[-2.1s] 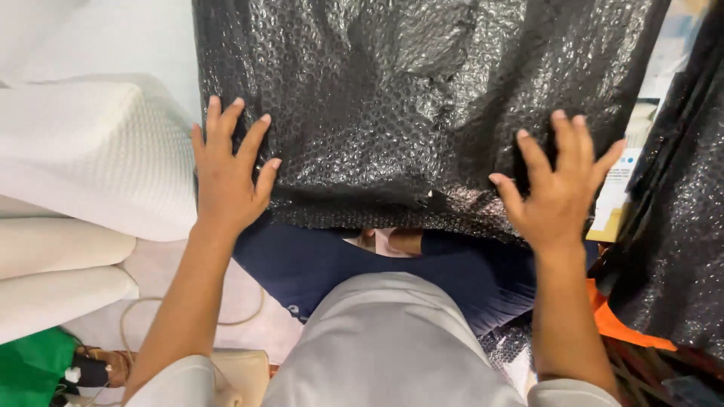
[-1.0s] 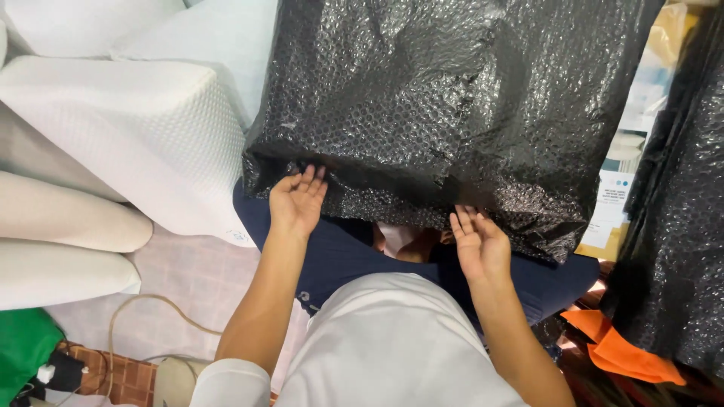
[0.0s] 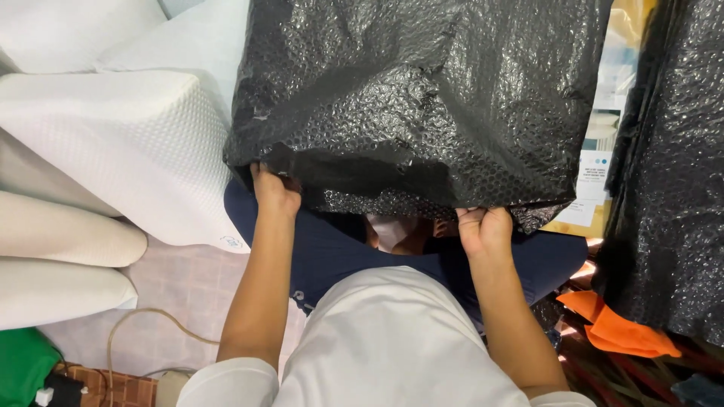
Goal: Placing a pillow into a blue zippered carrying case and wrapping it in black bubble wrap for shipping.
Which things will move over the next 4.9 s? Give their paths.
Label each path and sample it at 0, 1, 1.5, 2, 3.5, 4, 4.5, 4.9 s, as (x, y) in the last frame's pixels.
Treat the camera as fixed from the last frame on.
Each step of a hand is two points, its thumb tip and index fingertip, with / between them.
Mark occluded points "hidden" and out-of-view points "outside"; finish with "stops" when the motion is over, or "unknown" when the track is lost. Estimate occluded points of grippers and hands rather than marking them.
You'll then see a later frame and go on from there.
pillow wrapped in black bubble wrap: (419, 59) (423, 65) (422, 60) (426, 74) (424, 69) (429, 83) (419, 87) (417, 86)
left hand: (265, 157)/(262, 150) (296, 160)/(309, 161) (275, 212)/(290, 220) (360, 195)/(362, 182) (388, 179)/(396, 171) (383, 187)/(394, 170) (395, 202)/(405, 189) (403, 193)/(413, 180)
right hand: (488, 186)/(489, 181) (491, 183)/(491, 176) (475, 208)/(476, 201) (487, 232)/(490, 221) (452, 198)/(461, 179) (430, 192)/(431, 183) (433, 211)/(430, 213) (462, 199)/(458, 186)

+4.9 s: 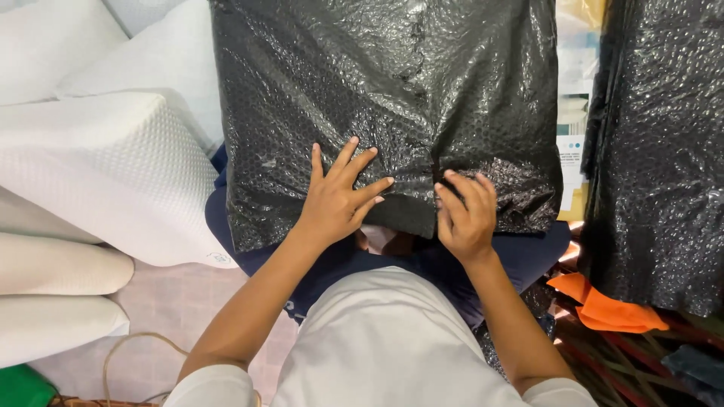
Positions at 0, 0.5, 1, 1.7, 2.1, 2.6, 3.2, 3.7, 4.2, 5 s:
pillow wrapped in black bubble wrap: (387, 86) (386, 82) (388, 94) (388, 77) (393, 88) (391, 91) (383, 92) (371, 93) (382, 97) (382, 86)
left hand: (382, 195)/(391, 181) (385, 194)/(393, 181) (334, 181)/(347, 171) (343, 165)/(326, 118) (392, 139)/(398, 121) (407, 152)/(406, 119) (413, 161)/(402, 115) (416, 159)/(420, 123) stops
right hand: (442, 196)/(437, 183) (438, 184)/(428, 161) (425, 183)/(428, 159) (435, 153)/(432, 127) (429, 168)/(432, 152) (437, 154)/(433, 139) (433, 148)/(438, 117) (516, 41)/(538, 24) outside outside

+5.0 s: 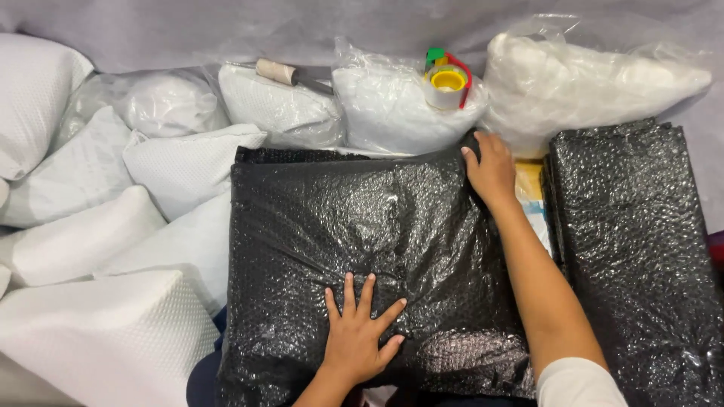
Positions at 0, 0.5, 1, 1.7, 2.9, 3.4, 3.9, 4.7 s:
pillow wrapped in black bubble wrap: (368, 269) (365, 264) (367, 295) (348, 297) (356, 287) (355, 300) (350, 296) (358, 301)
left hand: (401, 337)/(402, 300) (402, 343)/(408, 307) (313, 349)/(308, 323) (249, 368)/(201, 329) (338, 386)/(346, 367) (339, 402)/(350, 376) (205, 402)/(174, 393) (360, 354)/(359, 313)
right hand: (466, 153)/(476, 138) (444, 327)/(470, 282) (437, 341)/(454, 302) (444, 335)/(472, 311) (396, 355)/(395, 325) (401, 356)/(397, 323) (381, 370)/(383, 325) (399, 358)/(400, 322)

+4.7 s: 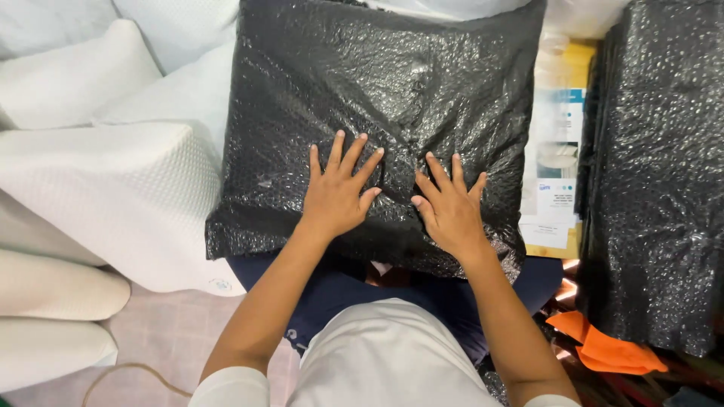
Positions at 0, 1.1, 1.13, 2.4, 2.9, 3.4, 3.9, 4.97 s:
pillow wrapped in black bubble wrap: (379, 136) (384, 132) (385, 132) (380, 145) (381, 120) stops
colorful tape dispenser with clear tape roll: hidden outside outside outside outside (384, 173) (388, 217) (383, 220)
left hand: (375, 192)/(378, 151) (402, 187)/(396, 152) (402, 187)/(396, 152) (376, 187)/(391, 174) (369, 147)/(364, 118) (372, 155)/(383, 137) (393, 207)/(392, 173) (390, 197)/(403, 184)
right hand: (412, 199)/(417, 170) (414, 191)/(414, 164) (415, 188)/(414, 160) outside (482, 43)/(492, 16) (412, 214)/(422, 179) (413, 184)/(420, 184) (419, 190)/(420, 194)

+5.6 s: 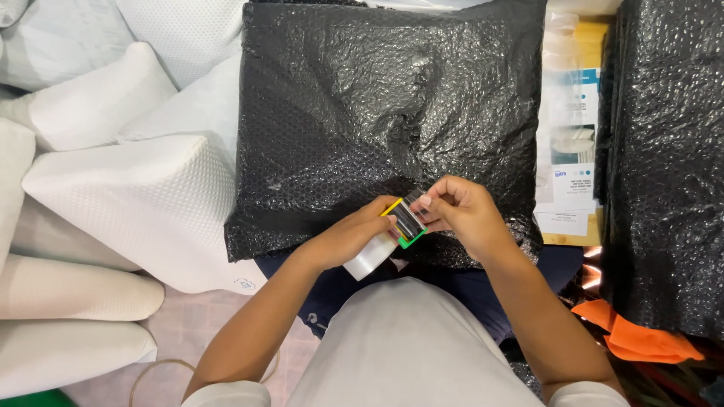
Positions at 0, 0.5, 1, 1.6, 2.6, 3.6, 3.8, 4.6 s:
colorful tape dispenser with clear tape roll: (382, 239) (378, 237) (372, 234) (379, 231) (401, 180) outside outside outside
piece of clear tape: (419, 205) (414, 207) (406, 208) (409, 205) (437, 180) hidden hidden (429, 126)
left hand: (394, 218)/(404, 210) (396, 219)/(398, 214) (392, 220)/(392, 213) (396, 220)/(398, 208) (390, 145)/(404, 136) (378, 150)/(373, 120) (384, 157)/(380, 130) (419, 143)/(412, 106)
right hand: (422, 198)/(424, 204) (423, 197)/(423, 206) (411, 206)/(407, 202) (406, 198)/(408, 203) (447, 164)/(445, 171) outside outside (436, 129)/(457, 101)

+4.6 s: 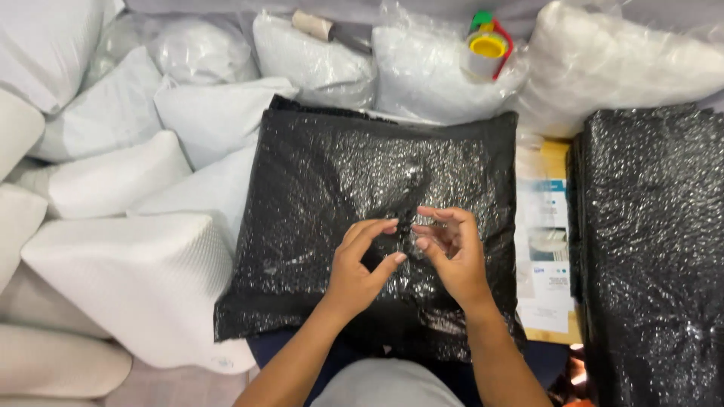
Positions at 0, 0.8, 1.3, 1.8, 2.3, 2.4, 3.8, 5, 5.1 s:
piece of clear tape: (412, 235) (392, 300) (388, 305) (364, 328) (375, 331) (397, 307) hidden hidden hidden
left hand: (402, 254)/(396, 222) (378, 303)/(382, 298) (383, 302)/(386, 305) (366, 326)/(364, 269) (371, 323)/(369, 260) (364, 295)/(363, 251) (403, 256)/(393, 224) (400, 241)/(382, 203) (404, 242)/(385, 203)
right hand: (417, 239)/(436, 215) (391, 318)/(409, 282) (385, 316)/(407, 280) (406, 302)/(388, 297) (380, 319)/(381, 316) (402, 303)/(403, 299) (427, 262)/(447, 234) (426, 262)/(448, 228) (426, 262)/(447, 228)

